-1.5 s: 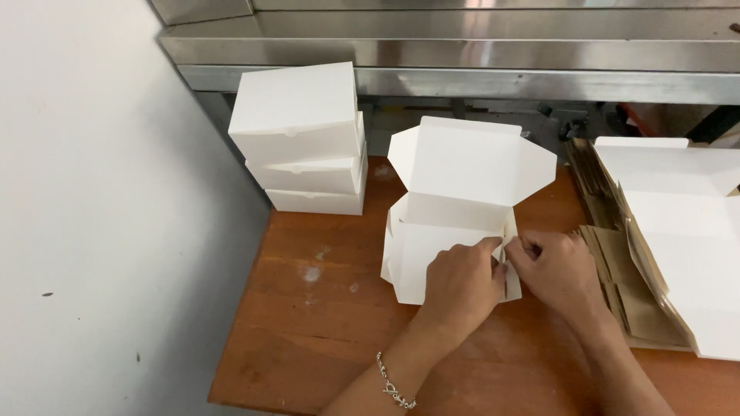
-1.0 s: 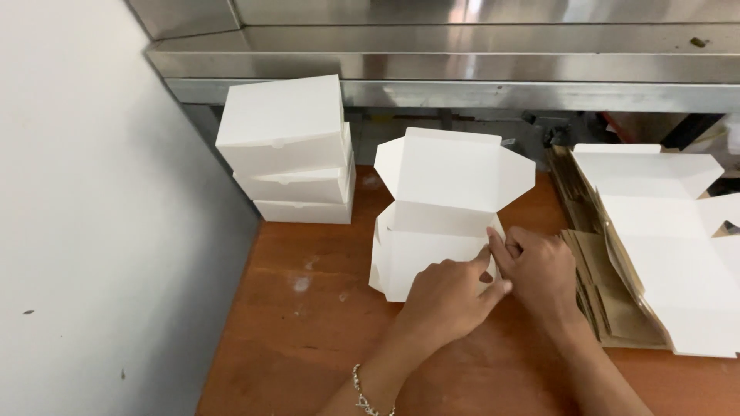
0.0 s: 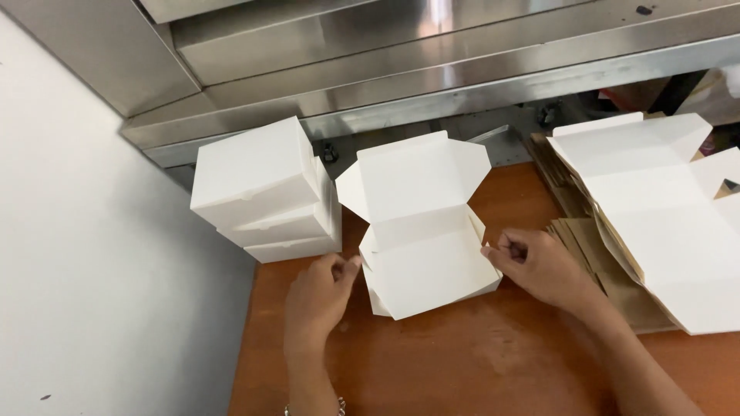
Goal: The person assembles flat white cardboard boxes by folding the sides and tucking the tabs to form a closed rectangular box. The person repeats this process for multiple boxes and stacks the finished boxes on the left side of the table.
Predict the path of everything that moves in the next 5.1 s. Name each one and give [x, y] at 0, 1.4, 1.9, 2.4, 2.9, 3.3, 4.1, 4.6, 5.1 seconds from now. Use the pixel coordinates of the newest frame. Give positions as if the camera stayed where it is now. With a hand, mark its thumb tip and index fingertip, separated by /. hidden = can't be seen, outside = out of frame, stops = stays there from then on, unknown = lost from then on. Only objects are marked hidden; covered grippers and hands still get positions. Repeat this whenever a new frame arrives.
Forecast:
white cardboard box: [425, 237] [458, 224] [459, 221] [462, 222] [458, 222] [456, 218] [455, 219] [450, 217] [444, 217]
left hand: [357, 258]/[351, 282] [380, 248]/[366, 258] [429, 257]/[426, 261] [429, 245]/[422, 249] [431, 247]/[423, 253] [437, 253]/[422, 257] [430, 252]/[430, 245] [405, 253]/[419, 253] [406, 248]/[413, 243]
right hand: [485, 250]/[521, 265] [463, 297]/[453, 290] [447, 281]/[461, 295] [475, 291]/[485, 301] [480, 306]/[477, 312] [462, 271]/[474, 278] [453, 264]/[446, 251] [463, 267]/[455, 255] [458, 274]/[455, 261]

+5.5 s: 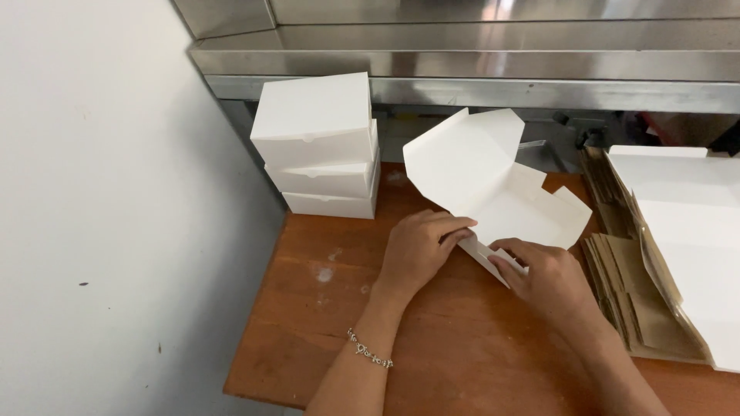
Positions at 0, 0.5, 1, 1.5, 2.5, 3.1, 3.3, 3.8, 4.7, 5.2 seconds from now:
white cardboard box: [499, 206] [497, 205] [499, 205] [497, 204] [492, 201] [497, 201] [499, 207] [502, 229] stops
left hand: [467, 228]/[476, 227] [463, 223]/[468, 221] [467, 227]/[473, 226] [466, 230]/[480, 227] [469, 232]/[482, 233] [472, 239]/[483, 238] [462, 237]/[463, 245] [451, 221]/[453, 196] [455, 218]/[452, 202] [452, 219]/[449, 206]
right hand: [501, 261]/[495, 245] [501, 260]/[491, 253] [503, 258]/[491, 257] [504, 257]/[490, 258] [512, 251]/[492, 252] [502, 253]/[492, 240] [526, 227]/[523, 228] [573, 219]/[573, 217] [544, 258]/[554, 239] [591, 207]/[615, 173]

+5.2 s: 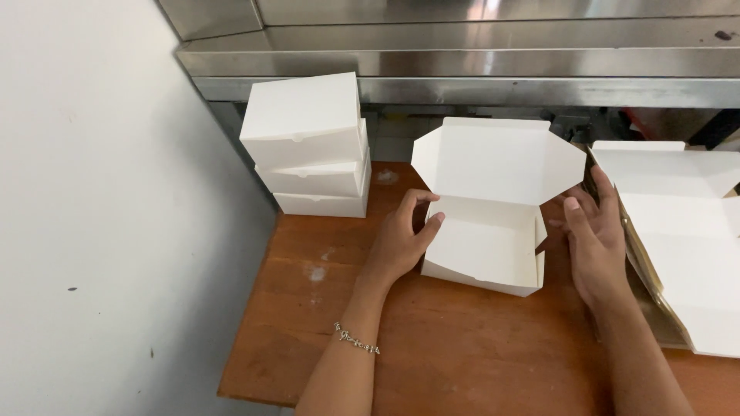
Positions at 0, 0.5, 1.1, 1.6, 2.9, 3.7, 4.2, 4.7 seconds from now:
white cardboard box: [486, 224] [488, 229] [480, 237] [483, 235] [475, 220] [473, 206] [477, 199] [480, 202]
left hand: [439, 216]/[436, 203] [441, 216]/[419, 190] [415, 223]/[436, 183] [422, 224]/[429, 181] [431, 234]/[425, 182] [468, 268]/[434, 177] [458, 244]/[433, 174] [449, 242]/[435, 175]
right hand: [572, 201]/[594, 167] [572, 214]/[569, 202] [571, 247]/[532, 206] [546, 244]/[526, 201] [504, 255]/[502, 228] [499, 249]/[494, 218] [497, 234]/[490, 208] [485, 235]/[482, 211]

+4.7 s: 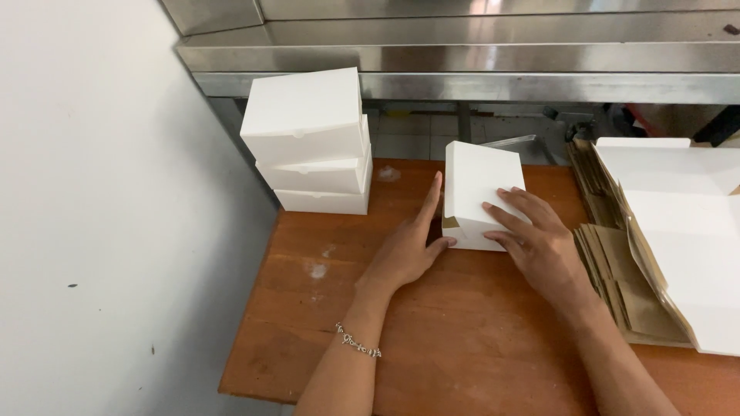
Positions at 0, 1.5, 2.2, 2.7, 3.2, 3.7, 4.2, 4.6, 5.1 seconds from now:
white cardboard box: [483, 199] [507, 226] [528, 232] [533, 226] [532, 225] [536, 226] [535, 223] [535, 226] [524, 226]
left hand: [452, 240]/[438, 172] [426, 227]/[448, 193] [487, 283]/[466, 185] [497, 277]/[476, 193] [499, 281]/[480, 197] [496, 277]/[479, 210] [499, 279]/[480, 214] [505, 281]/[482, 216] [489, 274]/[469, 199]
right hand: [488, 233]/[485, 208] [518, 236]/[512, 214] [481, 265]/[496, 229] [505, 229]/[522, 203] [518, 222]/[514, 206] [489, 242]/[499, 215] [511, 229]/[506, 209] [507, 235]/[503, 210] [485, 231]/[487, 213]

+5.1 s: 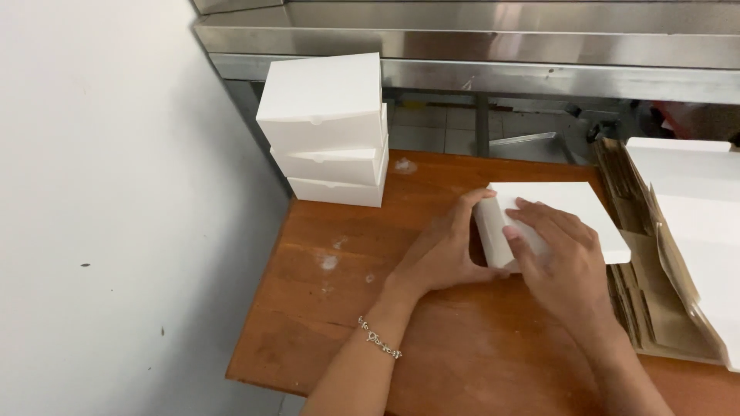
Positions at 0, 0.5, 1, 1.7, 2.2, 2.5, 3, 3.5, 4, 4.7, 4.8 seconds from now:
white cardboard box: [549, 226] [525, 221] [522, 220] [523, 220] [520, 223] [520, 222] [519, 222] [515, 218] [521, 216] [341, 37] [327, 57]
left hand: [508, 275]/[491, 195] [466, 263]/[492, 202] [493, 268]/[490, 200] [485, 229]/[489, 197] [479, 237]/[502, 211] [494, 260]/[508, 220] [486, 245]/[505, 219] [488, 229]/[470, 172] [480, 236]/[489, 194] [287, 88]/[276, 19] [269, 101]/[271, 42]
right hand: [507, 229]/[510, 211] [538, 261]/[530, 220] [529, 249]/[526, 217] [539, 244]/[525, 214] [569, 230]/[548, 210] [544, 265]/[543, 209] [539, 259]/[581, 183] [537, 268]/[554, 193] [570, 233]/[548, 203] [580, 218]/[572, 182] [574, 220]/[567, 184]

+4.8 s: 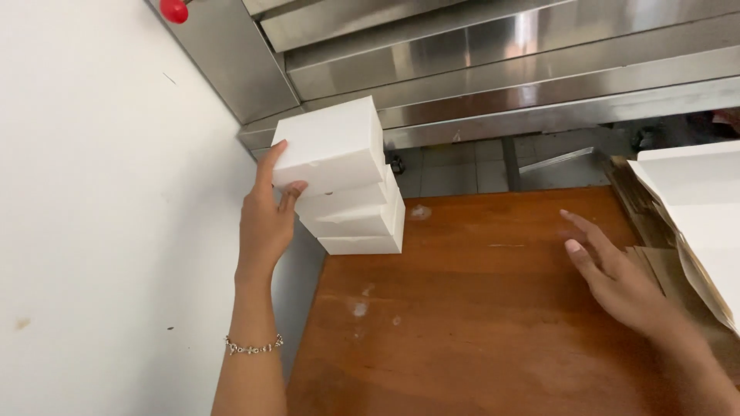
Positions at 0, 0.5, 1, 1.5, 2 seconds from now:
left hand: [288, 187]/[286, 146] [314, 189]/[277, 143] [309, 200]/[274, 142] [298, 179]/[273, 144] [435, 251]/[442, 232]
right hand: [573, 246]/[564, 211] [572, 250]/[562, 216] [571, 252]/[562, 221] [573, 251]/[563, 224] [579, 246]/[570, 227]

